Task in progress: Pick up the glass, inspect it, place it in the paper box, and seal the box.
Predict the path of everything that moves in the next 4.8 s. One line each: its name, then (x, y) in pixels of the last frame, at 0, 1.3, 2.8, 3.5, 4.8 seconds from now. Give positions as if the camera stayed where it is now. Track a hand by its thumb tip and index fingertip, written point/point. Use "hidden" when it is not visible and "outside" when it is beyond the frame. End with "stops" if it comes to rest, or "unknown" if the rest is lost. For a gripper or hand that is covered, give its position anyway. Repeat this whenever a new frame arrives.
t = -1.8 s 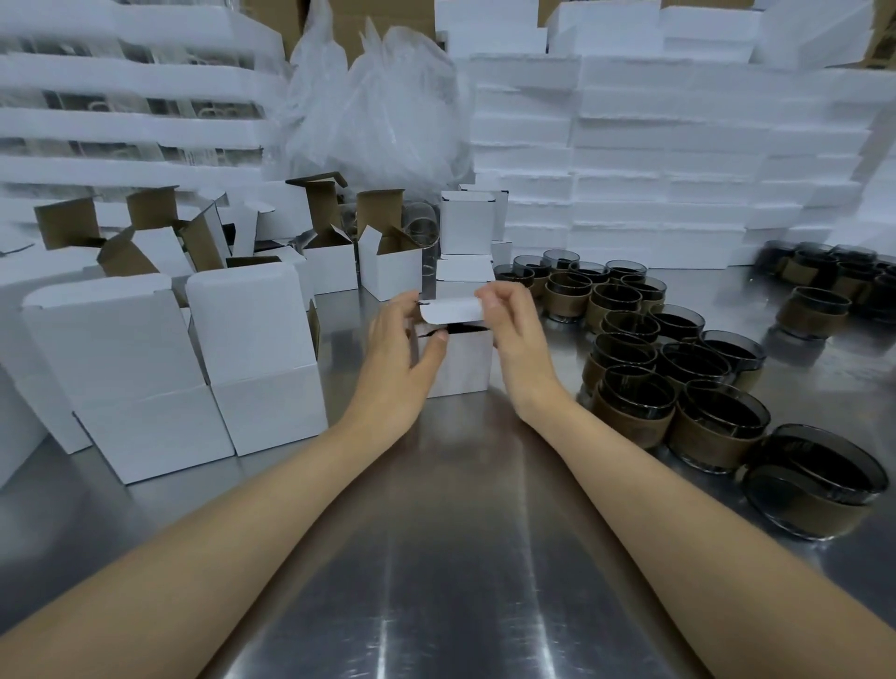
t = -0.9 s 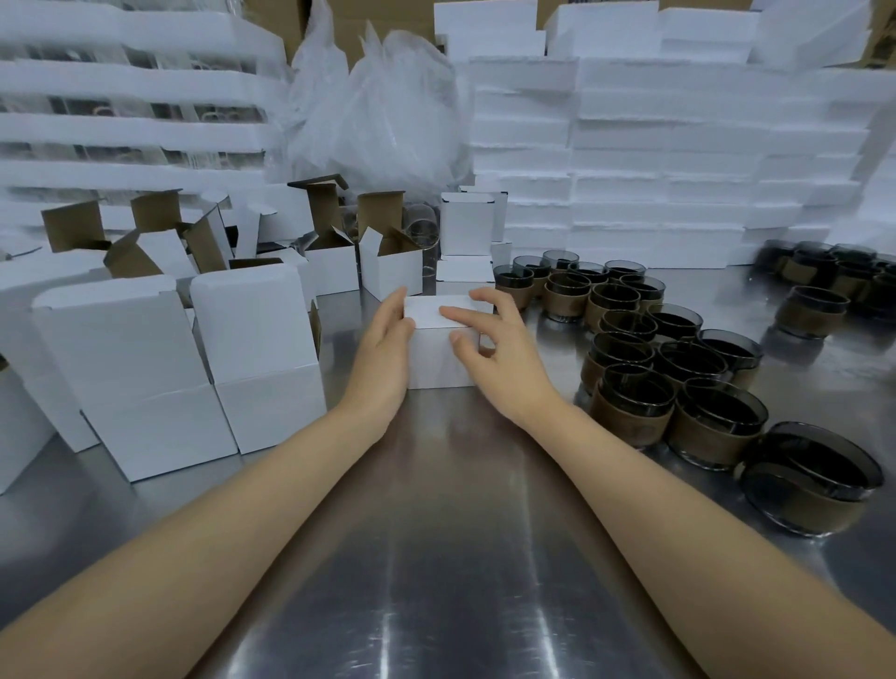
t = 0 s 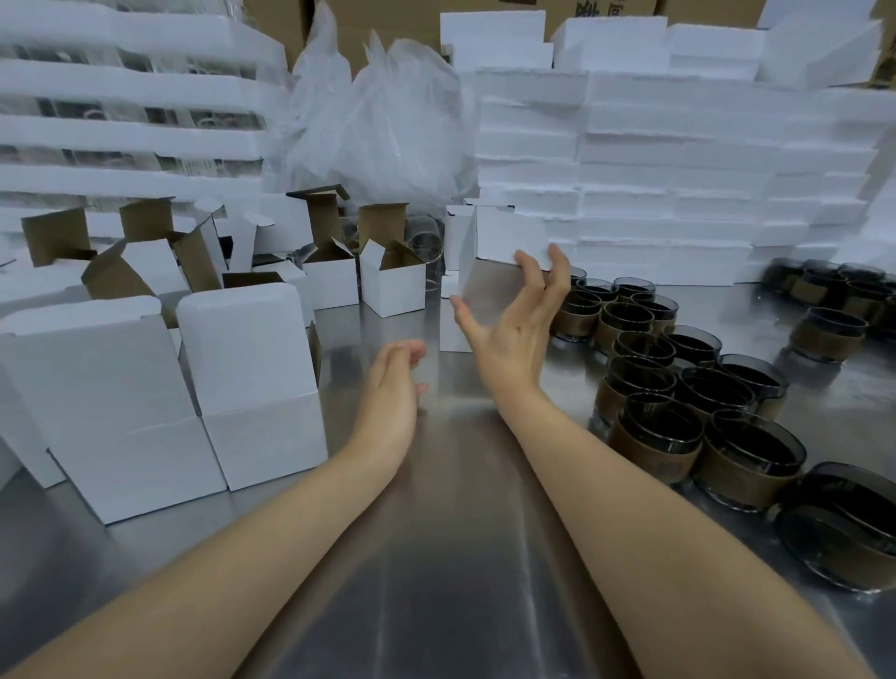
small white paper box: (501, 297) (478, 255) stops
small white paper box: (393, 279) (390, 275) (445, 370) (452, 366) (439, 351)
dark glass with brown sleeve: (636, 385) (636, 385) (636, 385) (636, 385) (498, 354)
left hand: (395, 343)/(429, 341) (388, 347)/(390, 335) (375, 324)/(403, 325) (391, 338)/(410, 316) (411, 348)/(378, 306)
right hand: (458, 294)/(518, 250) (399, 309)/(392, 251) (483, 338)/(469, 305) (488, 328)/(495, 305) (500, 376)/(517, 301)

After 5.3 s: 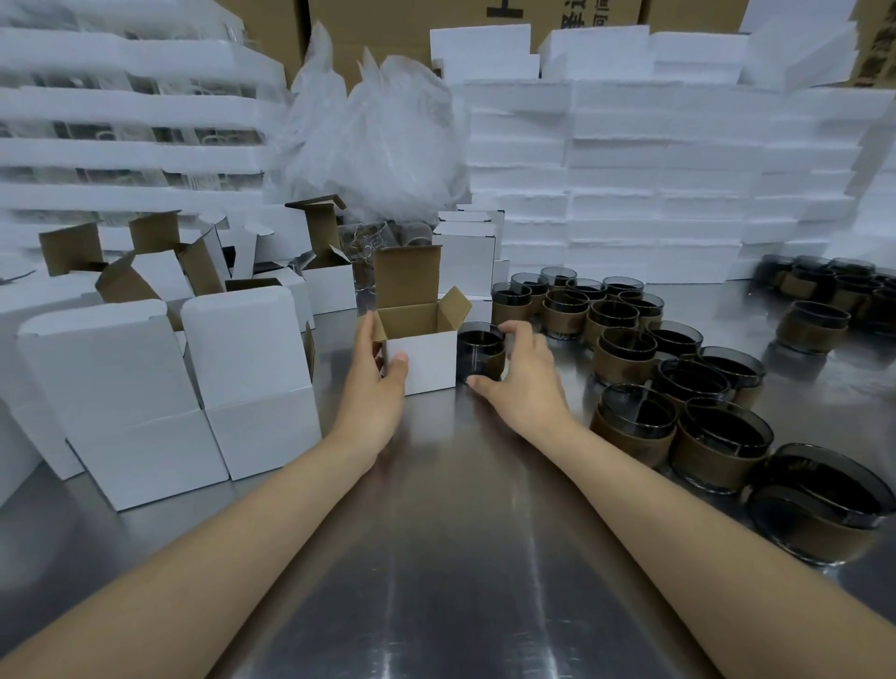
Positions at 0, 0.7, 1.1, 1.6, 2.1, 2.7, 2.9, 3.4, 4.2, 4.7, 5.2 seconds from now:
small white paper box: (419, 347) (415, 347) (394, 300) stops
dark glass with brown sleeve: (482, 353) (486, 351) (481, 328) (461, 324) (436, 333) (458, 302) (471, 304) (456, 322) (440, 315) (444, 325) (438, 338)
left hand: (400, 349)/(381, 305) (398, 350)/(366, 303) (422, 370)/(398, 286) (446, 356)/(424, 296) (425, 367)/(416, 338) (440, 346)/(424, 299) (447, 361)/(442, 292) (464, 353)/(420, 284) (456, 354)/(417, 296) (452, 367)/(421, 299) (398, 377)/(403, 297)
right hand: (469, 372)/(501, 323) (459, 366)/(503, 322) (443, 348)/(506, 299) (436, 352)/(478, 293) (411, 378)/(459, 288) (484, 317)/(479, 313) (506, 310)/(467, 320) (499, 306)/(461, 361) (452, 344)/(475, 309) (449, 367)/(470, 302) (438, 357)/(462, 296)

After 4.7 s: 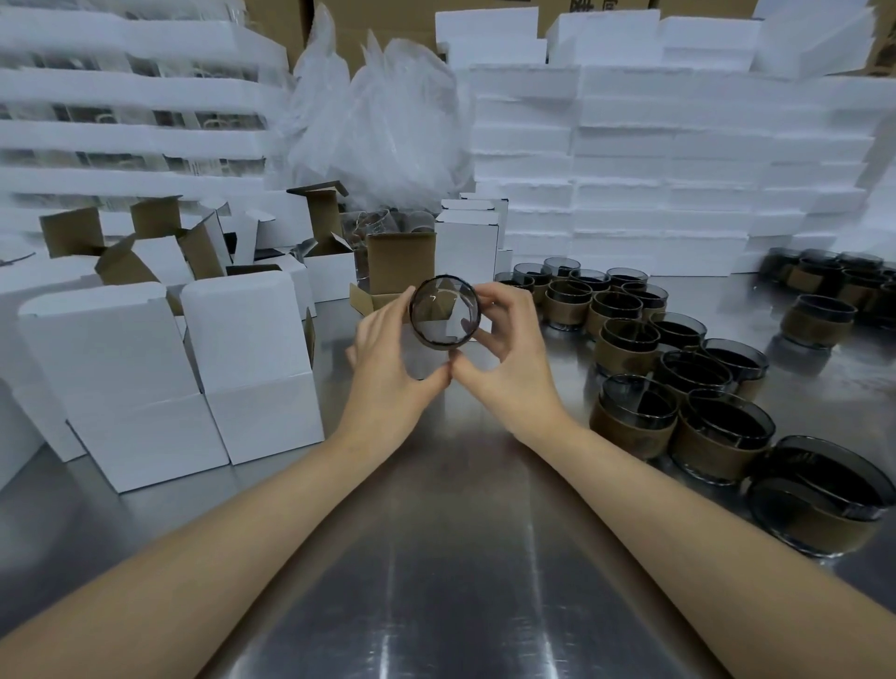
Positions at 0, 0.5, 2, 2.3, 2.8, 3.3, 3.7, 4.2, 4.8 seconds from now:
small white paper box: (395, 287) (395, 287) (448, 355) (449, 355) (444, 356) (446, 354) (439, 349) (375, 316) (385, 279)
left hand: (453, 355)/(423, 287) (399, 364)/(404, 284) (441, 344)/(417, 287) (447, 349)/(440, 310) (439, 336)/(422, 312) (418, 321)/(428, 311) (412, 328)/(428, 316) (363, 319)/(333, 301) (364, 315)/(355, 302)
right hand: (450, 355)/(472, 290) (438, 344)/(464, 283) (464, 328)/(469, 305) (467, 321)/(465, 303) (494, 312)/(477, 298) (474, 327)/(452, 316) (462, 349)/(450, 324) (405, 385)/(379, 350) (366, 323)/(376, 310)

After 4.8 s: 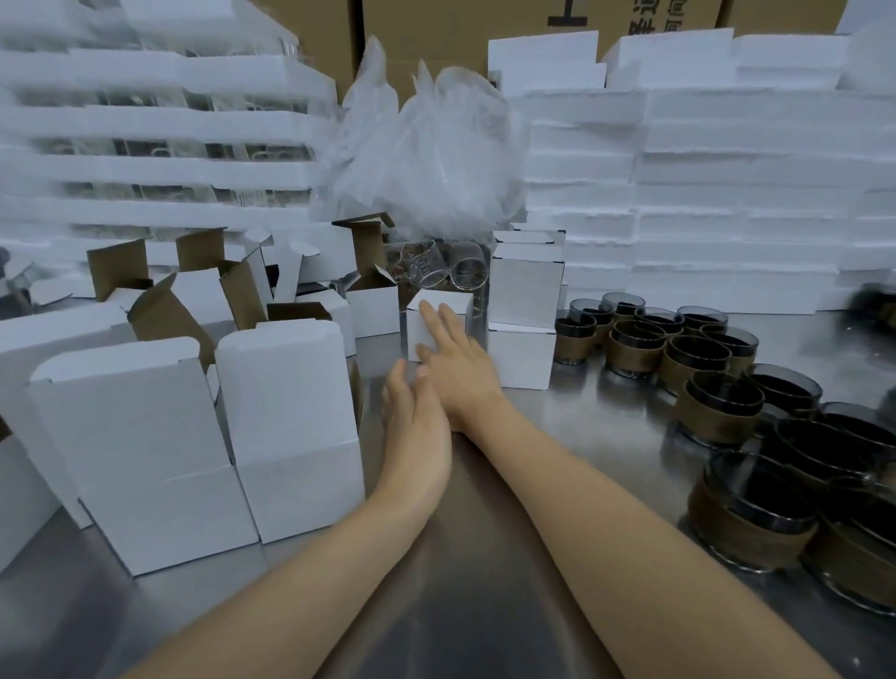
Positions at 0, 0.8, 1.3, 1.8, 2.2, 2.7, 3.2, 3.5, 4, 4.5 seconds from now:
small white paper box: (437, 322) (487, 362) stops
small white paper box: (297, 465) (297, 465) (479, 353) (505, 401) (501, 392) (500, 409) (504, 407) (493, 403) stops
dark glass with brown sleeve: (753, 512) (753, 512) (753, 512) (753, 512) (753, 512) (753, 512) (753, 512) (753, 512) (753, 512) (739, 489)
left hand: (413, 363)/(401, 345) (430, 383)/(449, 363) (477, 430)/(495, 415) (520, 426)/(493, 368) (451, 404)/(450, 368) (493, 366)/(494, 354) (479, 367)/(466, 359) (440, 368)/(425, 329) (488, 390)/(454, 342) (483, 387)/(450, 342)
right hand: (412, 367)/(422, 351) (385, 364)/(367, 340) (530, 346)/(527, 337) (498, 381)/(506, 348) (550, 378)/(530, 342) (538, 382)/(509, 363) (553, 373)/(529, 344) (549, 373)/(555, 333) (550, 367)/(534, 397) (656, 461)/(656, 421)

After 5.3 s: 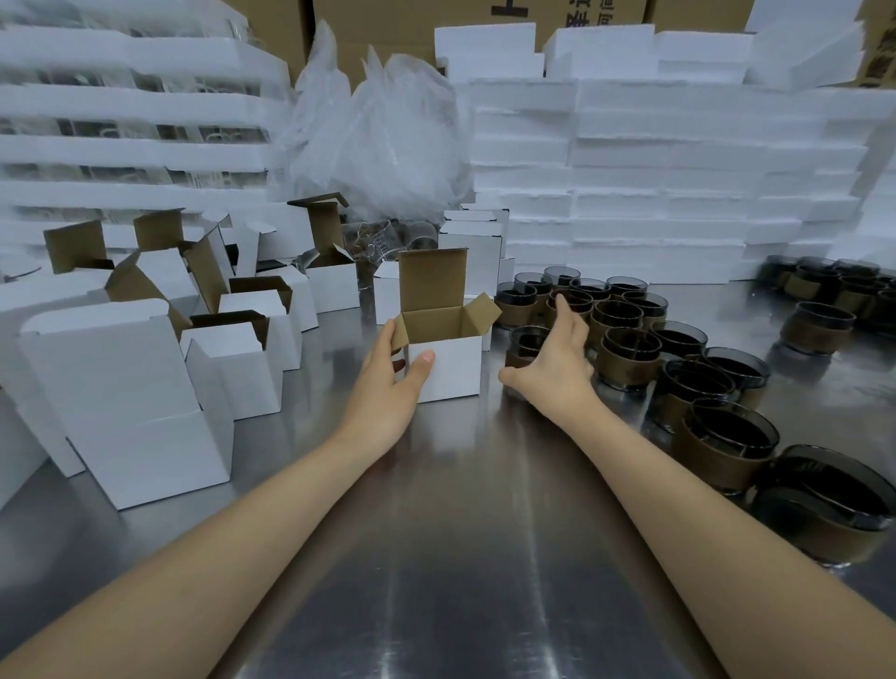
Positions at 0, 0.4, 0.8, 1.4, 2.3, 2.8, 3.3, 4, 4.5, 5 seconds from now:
dark glass with brown sleeve: (529, 356) (523, 332) (520, 319) (518, 322) (511, 313) (515, 312) (534, 312) (526, 311) (527, 304) (520, 290)
left hand: (430, 343)/(400, 310) (430, 344)/(400, 310) (431, 343)/(399, 308) (426, 342)/(390, 308) (409, 335)/(402, 317) (410, 335)/(399, 313) (412, 334)/(401, 315) (409, 333)/(387, 312) (408, 333)/(380, 308) (413, 336)/(392, 309)
right hand: (501, 372)/(556, 295) (493, 326)/(536, 298) (484, 330)/(535, 280) (469, 344)/(531, 288) (528, 304)/(505, 307) (535, 295)/(501, 300) (534, 321)/(502, 334) (555, 306)/(497, 312) (551, 290)/(503, 301) (496, 291)/(526, 257)

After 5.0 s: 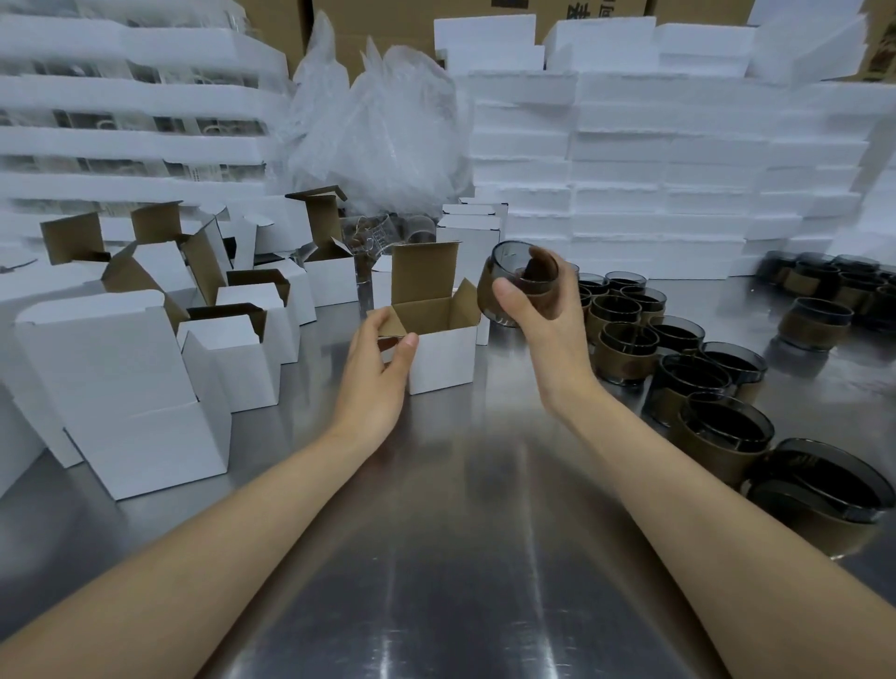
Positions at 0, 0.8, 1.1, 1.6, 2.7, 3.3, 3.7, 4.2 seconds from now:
small white paper box: (435, 347) (460, 359) (462, 360) (458, 358) (463, 361) (462, 355) (412, 356) (380, 320)
dark glass with brown sleeve: (517, 283) (477, 297) (471, 311) (459, 331) (459, 331) hidden hidden hidden
left hand: (410, 329)/(390, 302) (433, 338)/(424, 310) (440, 340)/(431, 309) (435, 339)/(398, 295) (431, 340)/(450, 321) (440, 348)/(434, 304) (377, 341)/(384, 322) (362, 345)/(343, 318)
right hand: (492, 284)/(524, 251) (454, 308)/(491, 298) (451, 315)/(477, 305) (461, 326)/(461, 318) (486, 327)/(504, 264) (484, 325)/(465, 313) (447, 367)/(416, 325) (416, 361)/(388, 338)

